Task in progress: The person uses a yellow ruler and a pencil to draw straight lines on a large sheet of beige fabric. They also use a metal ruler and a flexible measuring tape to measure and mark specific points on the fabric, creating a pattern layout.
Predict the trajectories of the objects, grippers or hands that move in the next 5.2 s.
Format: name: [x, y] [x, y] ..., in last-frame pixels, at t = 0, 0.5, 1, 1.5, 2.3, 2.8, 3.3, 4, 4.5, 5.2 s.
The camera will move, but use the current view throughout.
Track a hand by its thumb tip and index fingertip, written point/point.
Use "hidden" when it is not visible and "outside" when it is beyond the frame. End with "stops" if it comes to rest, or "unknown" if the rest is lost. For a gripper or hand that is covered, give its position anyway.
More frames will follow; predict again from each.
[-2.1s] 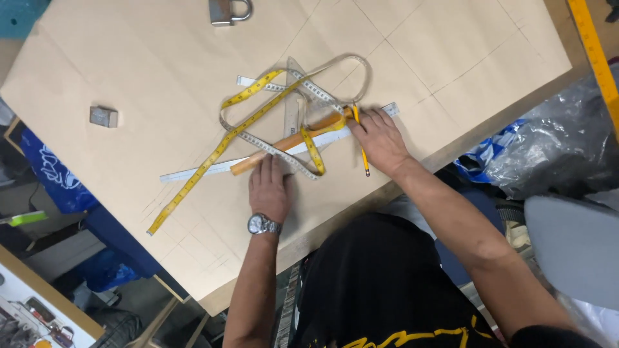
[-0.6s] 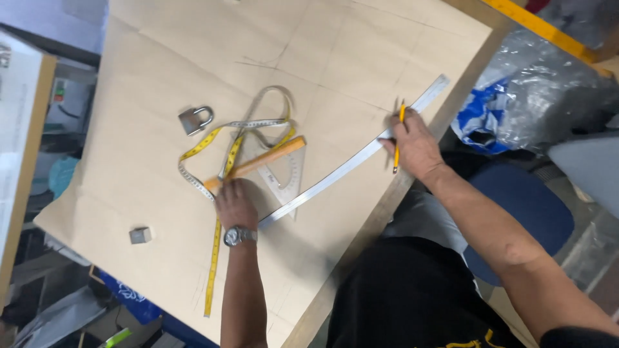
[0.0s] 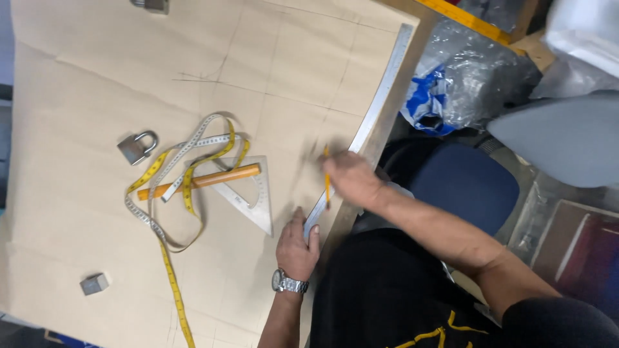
curved metal ruler: [366, 130] [364, 131] [352, 126] [352, 120] [350, 121] [352, 119] [359, 108] [363, 101] [349, 121] [332, 177]
yellow pencil: [327, 176] [308, 216] [263, 218] [263, 221] [265, 221] [264, 222] [312, 145] [387, 28] [354, 104] [252, 290]
clear triangular set square: [248, 191] [248, 191] [232, 190] stops
left hand: [316, 226]/[300, 208] [322, 225]/[318, 212] [278, 220]/[273, 209] [268, 228]/[272, 215] [270, 227]/[273, 214] [272, 227]/[271, 215] [315, 154]/[313, 139] [388, 24]/[392, 26] [357, 104]/[352, 109] [257, 274]/[255, 273]
right hand: [328, 171]/[326, 166] [353, 141]/[369, 98] [363, 104]/[391, 62] [363, 102]/[392, 56] [363, 103]/[392, 57] [362, 102]/[392, 56] [364, 103]/[392, 58] [362, 103]/[391, 59] [362, 101]/[390, 58] [348, 155]/[372, 117]

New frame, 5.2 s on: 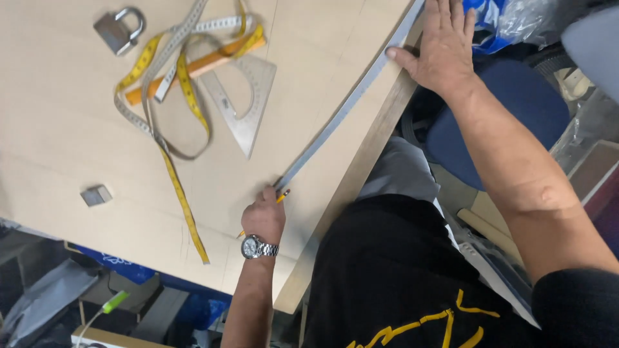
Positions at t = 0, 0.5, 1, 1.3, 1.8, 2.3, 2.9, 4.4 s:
curved metal ruler: [366, 82] [351, 106] [338, 107] [338, 114] [337, 116] [341, 104] [351, 88] [336, 155]
yellow pencil: [266, 212] [277, 250] [282, 246] [285, 245] [286, 245] [273, 211] [379, 8] [280, 246]
left hand: [271, 195]/[269, 194] [292, 233]/[280, 221] [295, 232]/[284, 223] [295, 233]/[287, 224] [296, 233]/[287, 224] [258, 207]/[272, 201] [379, 12]/[381, 4] [286, 245]/[275, 240]
right hand: [391, 50]/outside [352, 108]/[381, 59] [344, 101]/[369, 48] [344, 103]/[369, 50] [343, 103]/[370, 51] [341, 107]/[369, 50] [341, 105]/[369, 49] [363, 150]/[357, 130]

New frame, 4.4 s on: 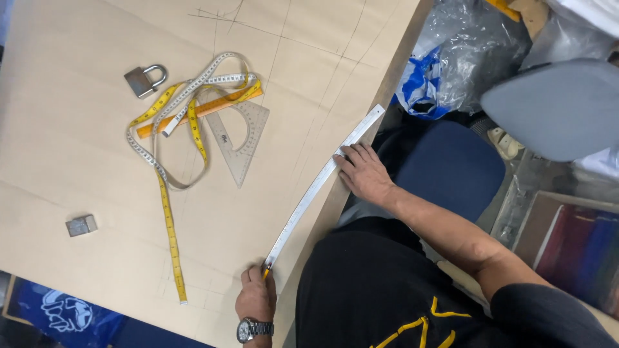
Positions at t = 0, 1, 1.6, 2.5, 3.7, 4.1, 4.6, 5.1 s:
curved metal ruler: [319, 181] [195, 178] [149, 192] [202, 114] [196, 101] [192, 105] [192, 110] [191, 111]
yellow pencil: [266, 274] [280, 279] [202, 302] [176, 232] [174, 240] [169, 233] stops
yellow and white measuring tape: [176, 121] [177, 141] [229, 185] [304, 146] [270, 130] stops
short orange wooden ruler: [199, 111] [195, 117] [256, 126] [347, 98] [357, 108] stops
clear triangular set square: [238, 133] [239, 138] [228, 117] [294, 70] [301, 69] stops
left hand: [273, 272]/[262, 269] [284, 265]/[276, 272] [203, 291]/[194, 294] [183, 230]/[179, 220] [182, 220]/[170, 207] [175, 212]/[166, 205] stops
right hand: [342, 173]/[336, 157] [230, 110]/[206, 68] [229, 178]/[222, 182] [284, 110]/[282, 85] [197, 68]/[196, 32] stops

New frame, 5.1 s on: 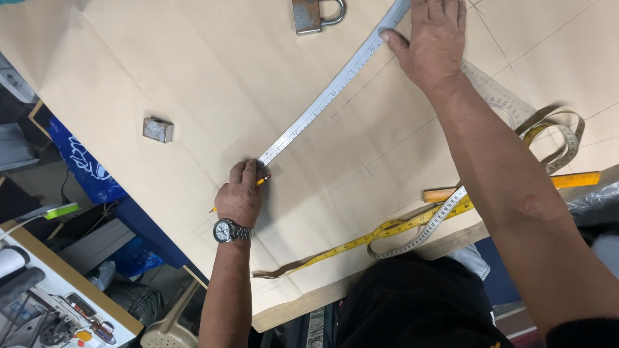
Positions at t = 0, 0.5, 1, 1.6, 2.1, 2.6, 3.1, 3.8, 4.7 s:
curved metal ruler: [340, 80] [341, 81] [337, 85] [329, 91] [319, 106] [317, 108] [313, 113] [324, 101] [333, 87]
yellow pencil: [241, 193] [242, 194] [297, 155] [306, 160] [308, 162] [416, 88] [447, 30] [250, 307] [287, 132]
left hand: [257, 171]/[252, 162] [255, 176]/[252, 163] [302, 137]/[302, 111] [312, 143]/[299, 113] [314, 139]/[298, 116] [425, 85]/[419, 72] [448, 15]/[444, 16] [241, 279]/[247, 280] [304, 142]/[293, 130]
right hand: [383, 32]/outside [381, 33]/outside [379, 33]/outside [369, 27]/[330, 45] [366, 35]/[330, 91] [353, 46]/[332, 88] [348, 61]/[329, 87] [365, 26]/[333, 87] [524, 163]/[553, 120]

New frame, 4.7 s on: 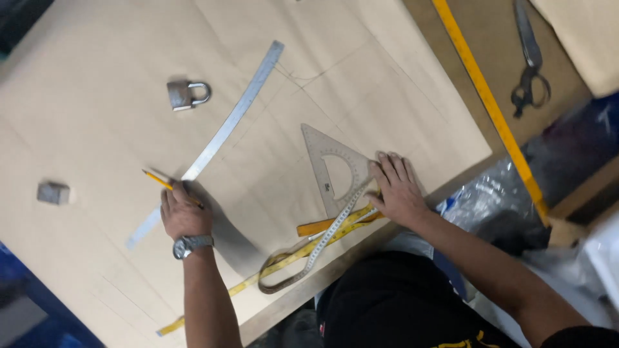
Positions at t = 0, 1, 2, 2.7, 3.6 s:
curved metal ruler: [211, 150] [204, 198] stops
yellow pencil: [173, 189] [263, 279] [461, 148] [349, 235] [503, 168]
yellow and white measuring tape: [324, 242] [298, 250] [311, 232] [272, 237] [263, 232]
short orange wooden ruler: [339, 222] [322, 236] [319, 223] [299, 217] [457, 129]
left hand: [191, 195]/[179, 186] [266, 265]/[261, 248] [304, 215]/[277, 205] [240, 216]/[240, 211] [345, 214]/[334, 193]
right hand: [364, 196]/[370, 163] [288, 253]/[278, 230] [449, 142]/[456, 128] [337, 241]/[336, 223] [486, 170]/[490, 153]

